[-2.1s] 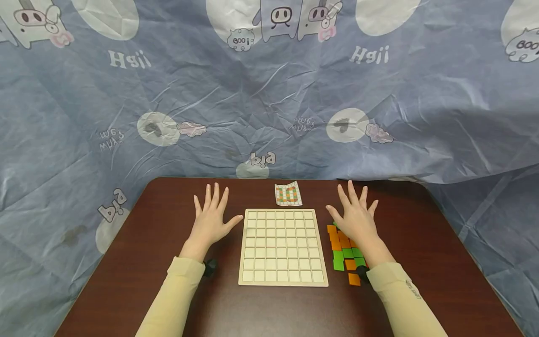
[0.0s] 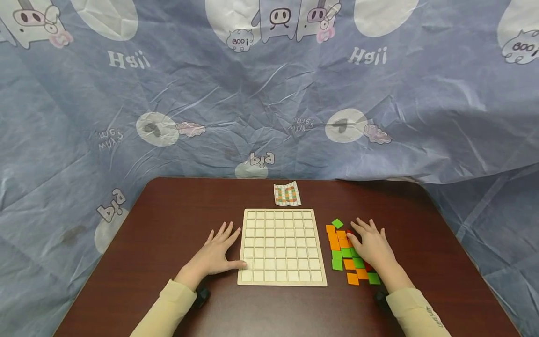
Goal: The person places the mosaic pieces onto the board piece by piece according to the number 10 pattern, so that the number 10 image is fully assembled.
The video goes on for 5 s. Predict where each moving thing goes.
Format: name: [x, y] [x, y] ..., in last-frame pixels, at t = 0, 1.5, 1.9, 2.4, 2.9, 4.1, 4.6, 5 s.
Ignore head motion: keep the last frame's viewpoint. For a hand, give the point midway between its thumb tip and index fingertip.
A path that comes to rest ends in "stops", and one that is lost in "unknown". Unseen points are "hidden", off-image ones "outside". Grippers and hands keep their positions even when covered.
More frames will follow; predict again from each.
orange square tile: [341, 235] [341, 234] [342, 235] [340, 235] [328, 223] [253, 222] [249, 223] [249, 223]
left hand: [250, 247] [251, 250] [251, 250] [251, 251] [251, 256] [254, 261] unknown
right hand: [356, 230] [347, 234] [347, 235] [345, 236] [330, 226] [260, 221] [255, 222] [255, 223]

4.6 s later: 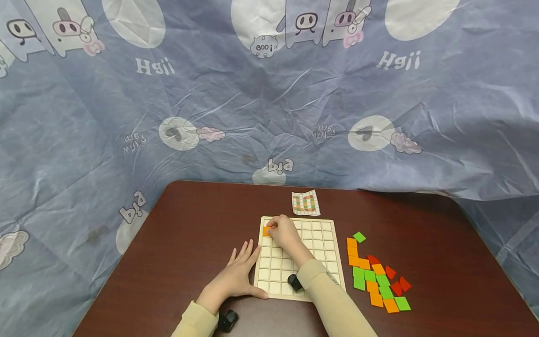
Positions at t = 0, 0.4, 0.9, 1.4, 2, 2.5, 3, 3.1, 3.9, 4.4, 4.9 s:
green square tile: [360, 238] [360, 238] [360, 238] [360, 238] [359, 237] [361, 237] [354, 232] [348, 229] [294, 226] [280, 228] [277, 233]
right hand: [272, 230] [272, 231] [317, 220] [367, 231] [366, 238] [365, 237] [360, 232] [354, 229] [298, 224] [285, 227] [283, 230]

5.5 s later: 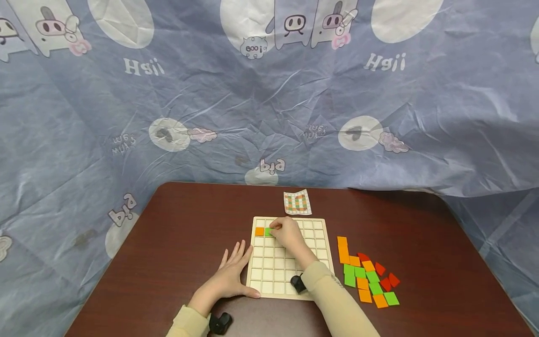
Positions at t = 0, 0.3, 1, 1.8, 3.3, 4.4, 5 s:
orange square tile: [342, 241] [342, 241] [342, 241] [342, 241] [316, 231] [271, 238] [268, 241]
right hand: [276, 230] [290, 224] [337, 224] [345, 242] [320, 232] [277, 237] [274, 240]

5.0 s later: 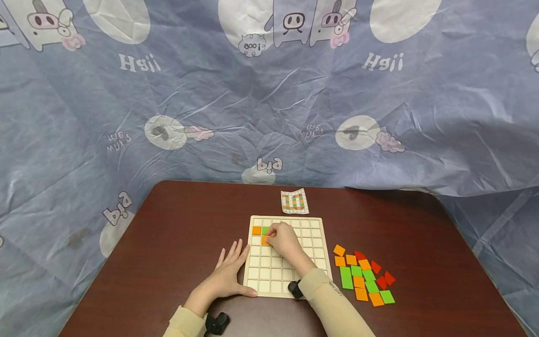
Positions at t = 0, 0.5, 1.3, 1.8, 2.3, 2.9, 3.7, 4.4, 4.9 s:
orange square tile: [339, 250] [339, 250] [339, 250] [339, 250] [339, 251] [342, 248] [313, 234] [273, 237] [265, 250]
right hand: [271, 239] [273, 239] [324, 230] [344, 245] [343, 250] [345, 251] [315, 236] [279, 239] [273, 249]

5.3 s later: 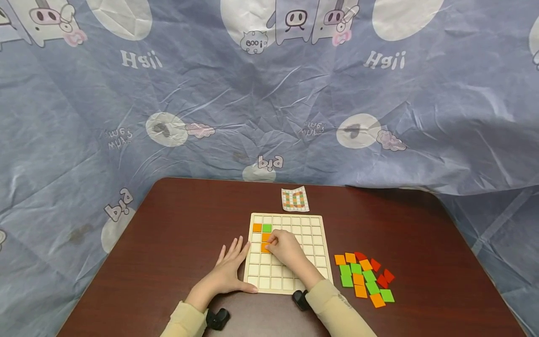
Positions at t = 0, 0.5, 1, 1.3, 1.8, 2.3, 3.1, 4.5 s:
orange square tile: [350, 257] [350, 257] [350, 257] [350, 257] [350, 257] [351, 258] [349, 255] [270, 254]
right hand: [272, 247] [274, 246] [309, 235] [336, 238] [350, 251] [353, 259] [350, 258] [277, 254]

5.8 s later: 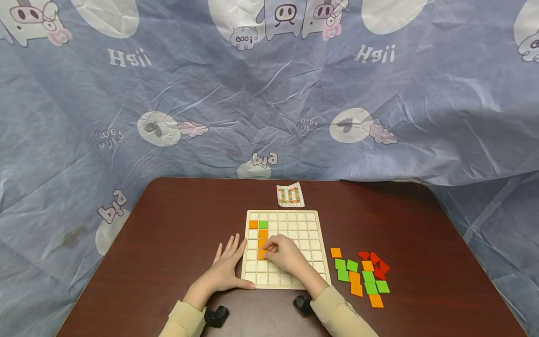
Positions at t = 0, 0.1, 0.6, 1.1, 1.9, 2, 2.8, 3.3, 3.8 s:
orange square tile: [336, 253] [336, 253] [336, 253] [336, 253] [335, 253] [335, 252] [336, 249] [316, 242] [289, 247]
right hand: [269, 254] [271, 253] [298, 240] [329, 239] [341, 253] [341, 254] [341, 253] [322, 244] [295, 248]

